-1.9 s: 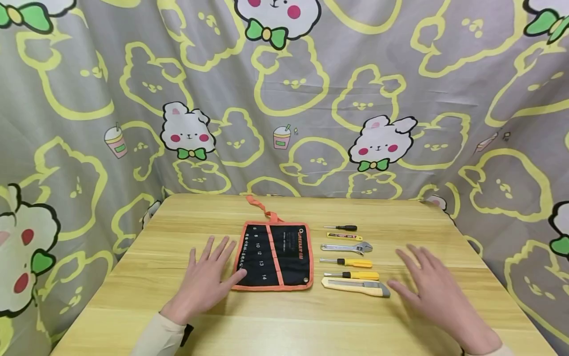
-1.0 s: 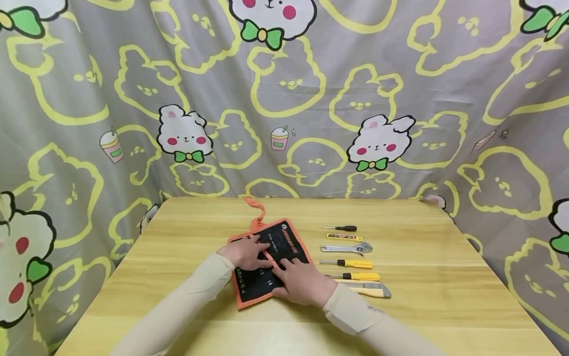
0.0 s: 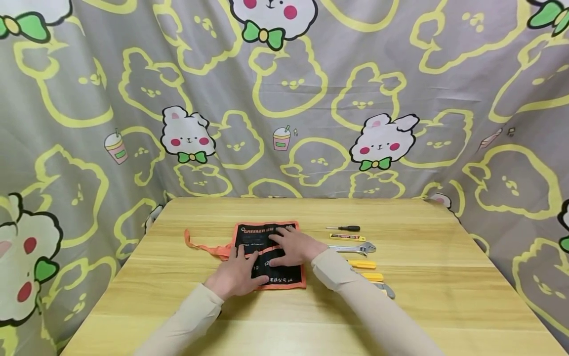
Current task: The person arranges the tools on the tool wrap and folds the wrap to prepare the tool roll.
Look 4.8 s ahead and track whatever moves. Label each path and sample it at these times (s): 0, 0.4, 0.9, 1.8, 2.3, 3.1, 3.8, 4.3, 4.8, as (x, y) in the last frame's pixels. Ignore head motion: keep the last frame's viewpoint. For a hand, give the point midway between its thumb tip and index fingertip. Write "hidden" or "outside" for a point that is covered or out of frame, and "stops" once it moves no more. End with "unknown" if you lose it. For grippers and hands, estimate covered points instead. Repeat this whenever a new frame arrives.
left hand: (262, 266) (261, 268) (260, 267) (258, 261) (258, 258) (258, 253) (262, 253) (258, 263) (257, 268)
right hand: (268, 252) (269, 250) (270, 252) (273, 257) (273, 258) (273, 268) (274, 274) (274, 252) (274, 260)

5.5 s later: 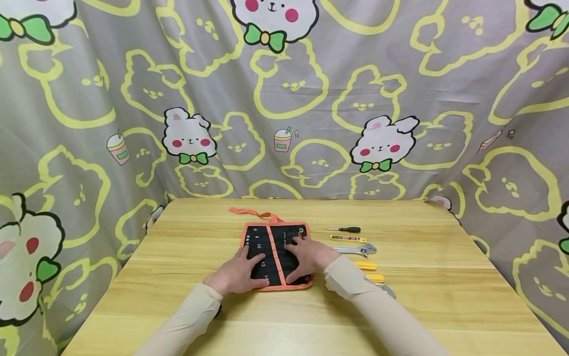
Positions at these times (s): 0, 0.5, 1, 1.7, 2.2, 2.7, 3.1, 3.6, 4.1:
right hand: (284, 266) (287, 266) (287, 266) (288, 267) (289, 267) (291, 268) (299, 263) (320, 259) (342, 263)

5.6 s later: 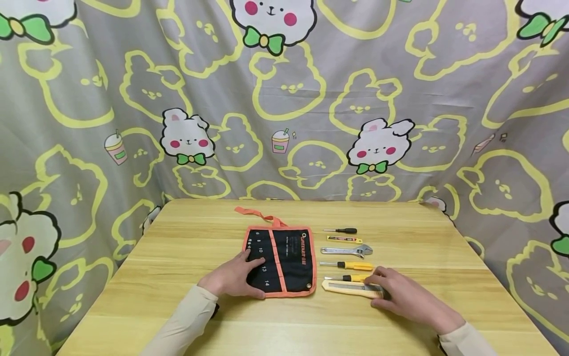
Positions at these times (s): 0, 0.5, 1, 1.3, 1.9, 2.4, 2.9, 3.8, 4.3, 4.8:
pale yellow and gray utility knife: (355, 289) (355, 291) (354, 290) (354, 290) (351, 284) (343, 278) (335, 276) (321, 281) (319, 282) (317, 284)
right hand: (367, 296) (367, 297) (368, 297) (368, 295) (364, 289) (357, 283) (347, 279) (332, 285) (331, 286) (327, 288)

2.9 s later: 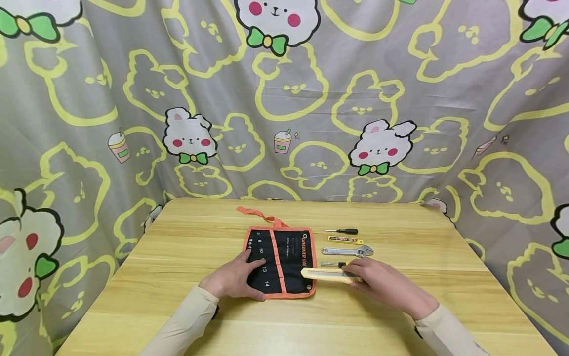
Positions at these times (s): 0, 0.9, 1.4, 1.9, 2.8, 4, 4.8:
pale yellow and gray utility knife: (336, 276) (322, 281) (321, 282) (318, 284) (310, 285) (299, 285) (299, 284)
right hand: (348, 280) (334, 285) (332, 286) (329, 288) (324, 289) (310, 291) (323, 287)

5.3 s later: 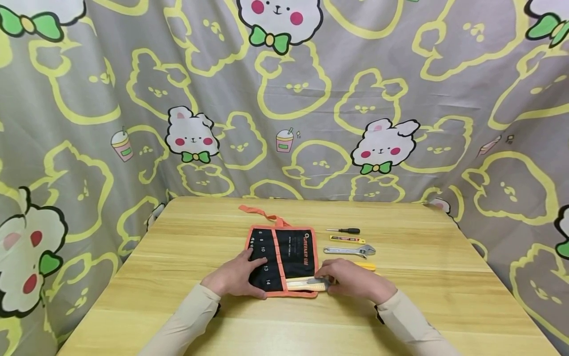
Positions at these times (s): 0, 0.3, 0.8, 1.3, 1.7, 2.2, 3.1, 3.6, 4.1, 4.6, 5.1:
right hand: (322, 287) (318, 288) (314, 289) (310, 290) (306, 290) (305, 290) (301, 291) (300, 291) (298, 291) (294, 290) (293, 289)

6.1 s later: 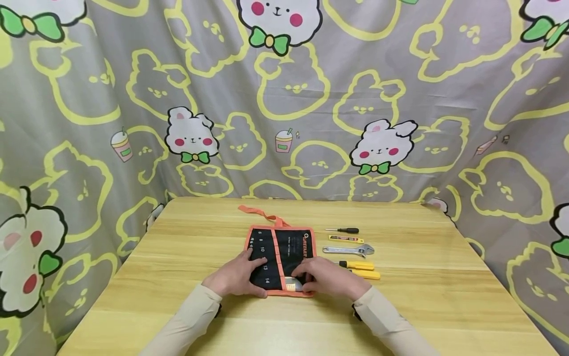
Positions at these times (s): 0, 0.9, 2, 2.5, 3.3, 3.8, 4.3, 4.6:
larger yellow-handled screwdriver: (361, 273) (361, 273) (357, 274) (356, 275) (349, 272) (339, 268) (326, 263) (321, 261)
right hand: (296, 285) (343, 267) (364, 281) (364, 280) (357, 277) (347, 273) (333, 267) (327, 265)

